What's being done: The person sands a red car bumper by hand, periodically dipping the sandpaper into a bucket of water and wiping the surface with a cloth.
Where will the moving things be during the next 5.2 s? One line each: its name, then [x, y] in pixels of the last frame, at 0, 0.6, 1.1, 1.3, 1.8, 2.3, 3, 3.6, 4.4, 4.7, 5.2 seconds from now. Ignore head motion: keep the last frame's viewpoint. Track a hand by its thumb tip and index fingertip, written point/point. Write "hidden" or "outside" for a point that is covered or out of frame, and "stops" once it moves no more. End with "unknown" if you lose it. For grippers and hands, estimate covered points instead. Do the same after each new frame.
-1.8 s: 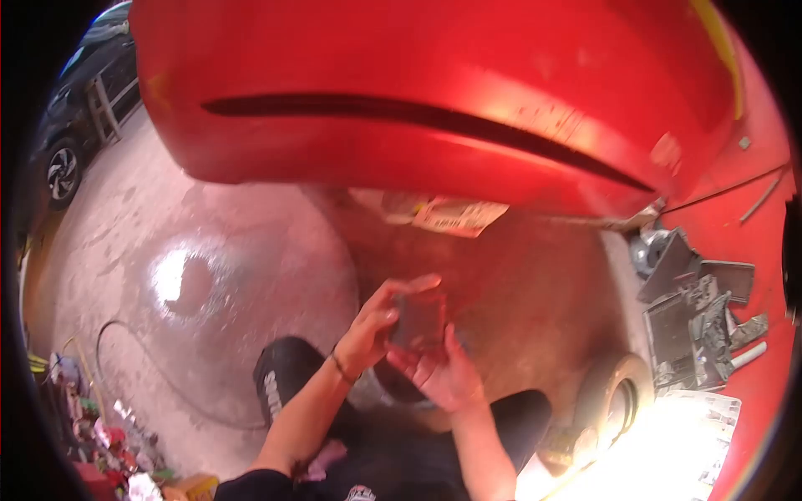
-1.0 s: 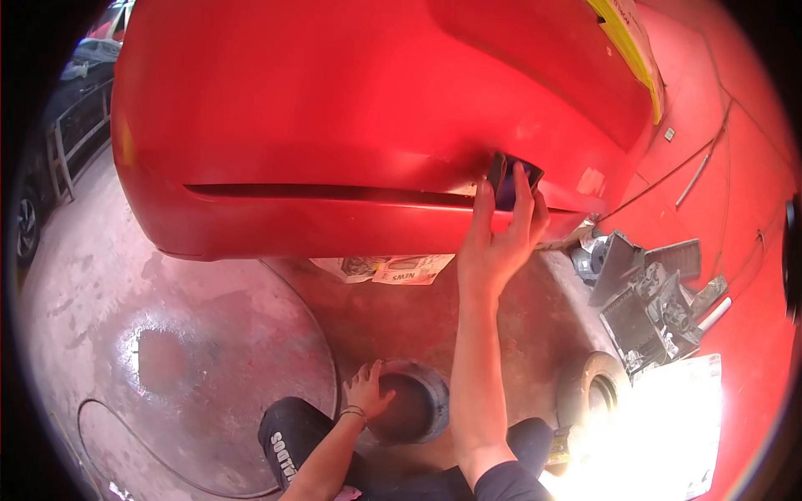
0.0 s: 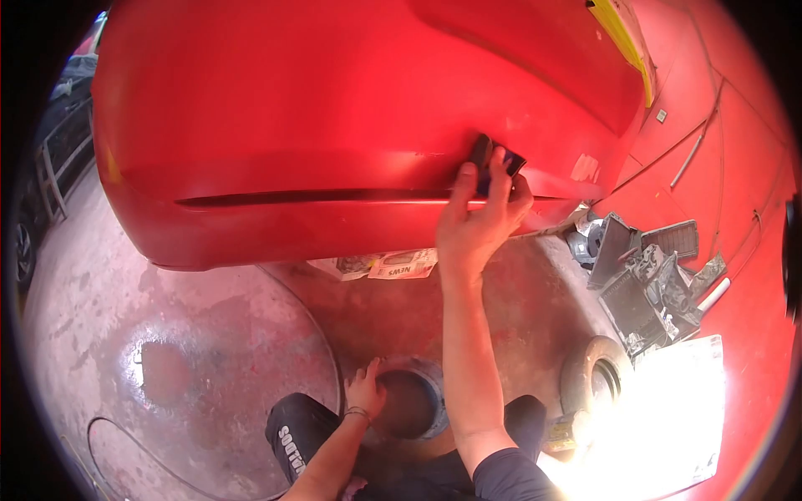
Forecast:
dark sanding block wrapped in sandpaper: [496, 164] [518, 144] [533, 132] [541, 130] [534, 143] [510, 142] [511, 125] [512, 157] [500, 164] [516, 147] [534, 145]
right hand: [457, 174]/[490, 151] [489, 152]/[520, 129] [506, 141]/[538, 121] [516, 135]/[542, 120] [503, 148]/[534, 130] [493, 150]/[521, 129] [482, 126]/[507, 111] [473, 173]/[502, 147] [474, 178]/[499, 150] [487, 153]/[515, 129] [495, 151]/[522, 128]

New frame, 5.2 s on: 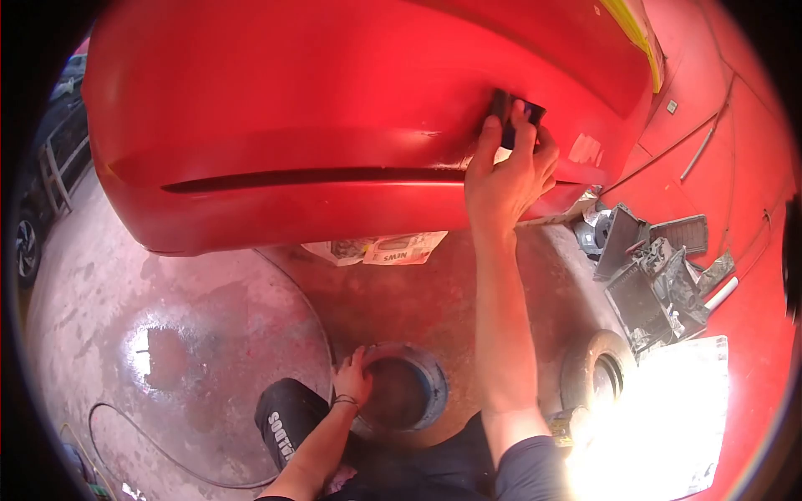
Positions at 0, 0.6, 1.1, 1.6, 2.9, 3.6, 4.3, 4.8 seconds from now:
dark sanding block wrapped in sandpaper: [516, 119] [475, 118] [496, 137] [504, 113] [518, 87] [522, 93] [528, 109] [527, 107]
right hand: [473, 126]/[503, 101] [453, 129]/[482, 101] [511, 149]/[493, 122] [511, 129]/[502, 102] [521, 112]/[521, 80] [516, 117]/[524, 83] [503, 110]/[531, 87] [503, 116]/[527, 92]

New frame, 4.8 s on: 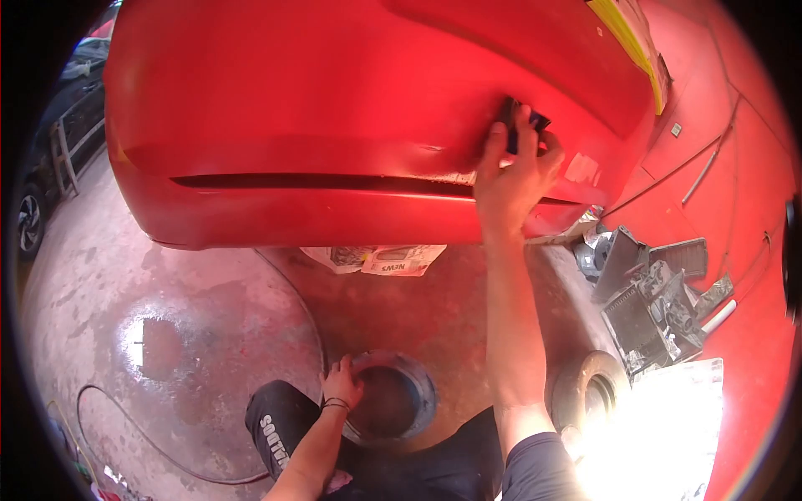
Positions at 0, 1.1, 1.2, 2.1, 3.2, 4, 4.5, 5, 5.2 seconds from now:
dark sanding block wrapped in sandpaper: [524, 125] [493, 137] [508, 140] [430, 137] [480, 126] [502, 142] [506, 138] [478, 146] [479, 145]
left hand: [359, 382]/[347, 355] [361, 382]/[347, 354] [361, 382]/[348, 355] [361, 381]/[349, 355] [325, 441]/[320, 427] [351, 401]/[346, 399] [389, 400]/[383, 396] stops
right hand: [500, 133]/[524, 111] [468, 144]/[493, 119] [477, 146]/[506, 123] [408, 153]/[434, 120] [466, 155]/[472, 127] [515, 163]/[501, 148] [509, 164]/[505, 142] [487, 170]/[474, 154] [489, 165]/[472, 152]

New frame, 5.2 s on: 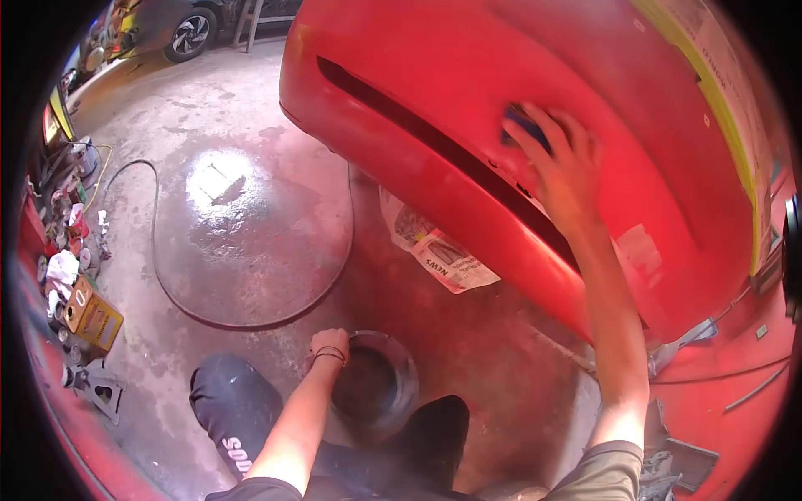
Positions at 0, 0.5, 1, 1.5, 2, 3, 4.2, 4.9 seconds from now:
dark sanding block wrapped in sandpaper: [526, 129] [506, 139] [497, 122] [543, 148] [545, 134] [562, 94] [492, 93] [500, 122]
small pink cloth: hidden [312, 361] [310, 363] [312, 365] [311, 363] [308, 362] [310, 365] [312, 257]
right hand: [535, 160]/[513, 124] [524, 168]/[496, 132] [511, 155]/[486, 116] [541, 169]/[529, 136] [549, 166]/[534, 129] [565, 126]/[547, 93] [510, 128]/[477, 90] [514, 156]/[487, 117]

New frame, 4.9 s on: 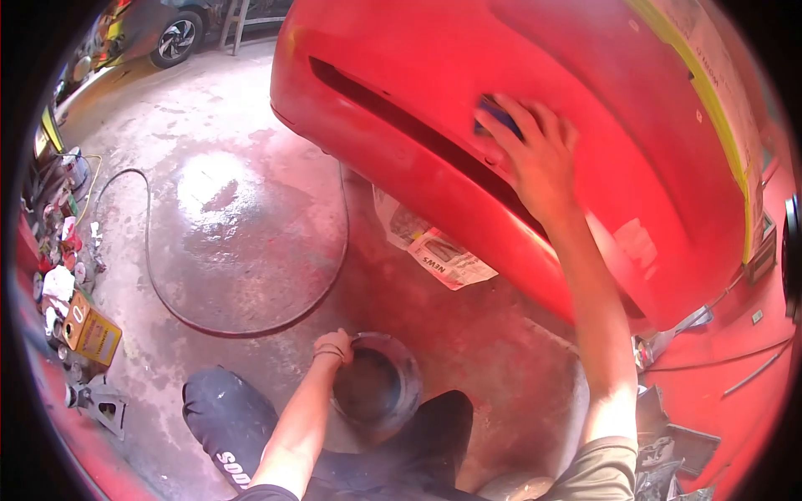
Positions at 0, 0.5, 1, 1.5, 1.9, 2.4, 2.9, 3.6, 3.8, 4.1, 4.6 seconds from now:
dark sanding block wrapped in sandpaper: [499, 119] [544, 281] [440, 366] [439, 380] [388, 378] hidden hidden [441, 416] [443, 410] [443, 413] [473, 408]
small pink cloth: [310, 254] [347, 46] [606, 174] [426, 81] [459, 139] [322, 349] [348, 357] [384, 366] [417, 340] [507, 162] [493, 325]
dark round water bucket: [375, 381] [375, 381] [375, 381] [375, 381] [375, 381] [369, 383] [415, 400] stops
left hand: [348, 348]/[342, 342] [384, 36]/[349, 5] [629, 248]/[644, 223] [484, 84]/[473, 50] [478, 151]/[479, 122] [349, 356]/[327, 353] [405, 375]/[381, 368] [393, 364]/[377, 355] [430, 347]/[420, 330] [521, 179]/[517, 142] [498, 341]/[520, 323]
right hand: [513, 153]/[486, 115] [536, 309]/[541, 280] [431, 384]/[435, 365] [435, 386]/[439, 372] [390, 381]/[385, 375] [369, 404]/[369, 401] [410, 427]/[414, 424] [436, 419]/[443, 407] [437, 412]/[445, 400] [432, 416]/[443, 402] [470, 411]/[479, 401]

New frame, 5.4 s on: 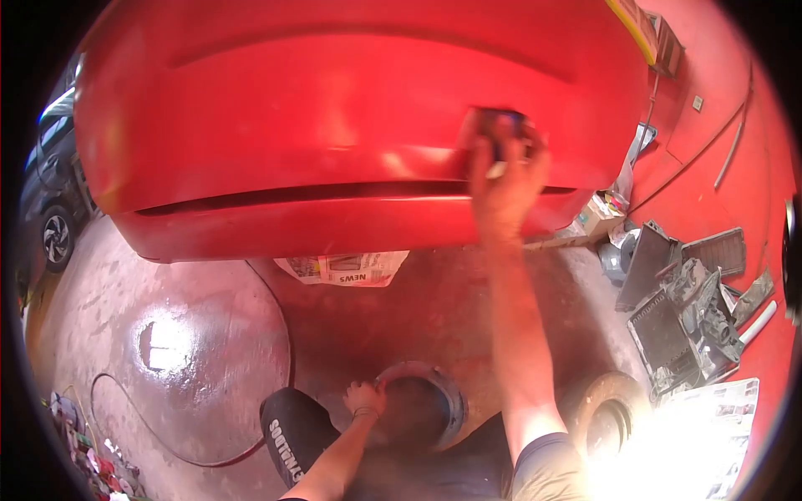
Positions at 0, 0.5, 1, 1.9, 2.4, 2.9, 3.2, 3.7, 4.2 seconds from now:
dark sanding block wrapped in sandpaper: [500, 133] [532, 133] [491, 129] [413, 125] [563, 154] [559, 157] [560, 152] [506, 149] [459, 123]
right hand: [483, 140]/[507, 119] [510, 133]/[539, 123] [475, 130]/[502, 112] [407, 145]/[417, 115] [545, 152]/[567, 137] [546, 158]/[568, 148] [537, 164]/[553, 142] [509, 163]/[490, 147] [480, 145]/[460, 130]

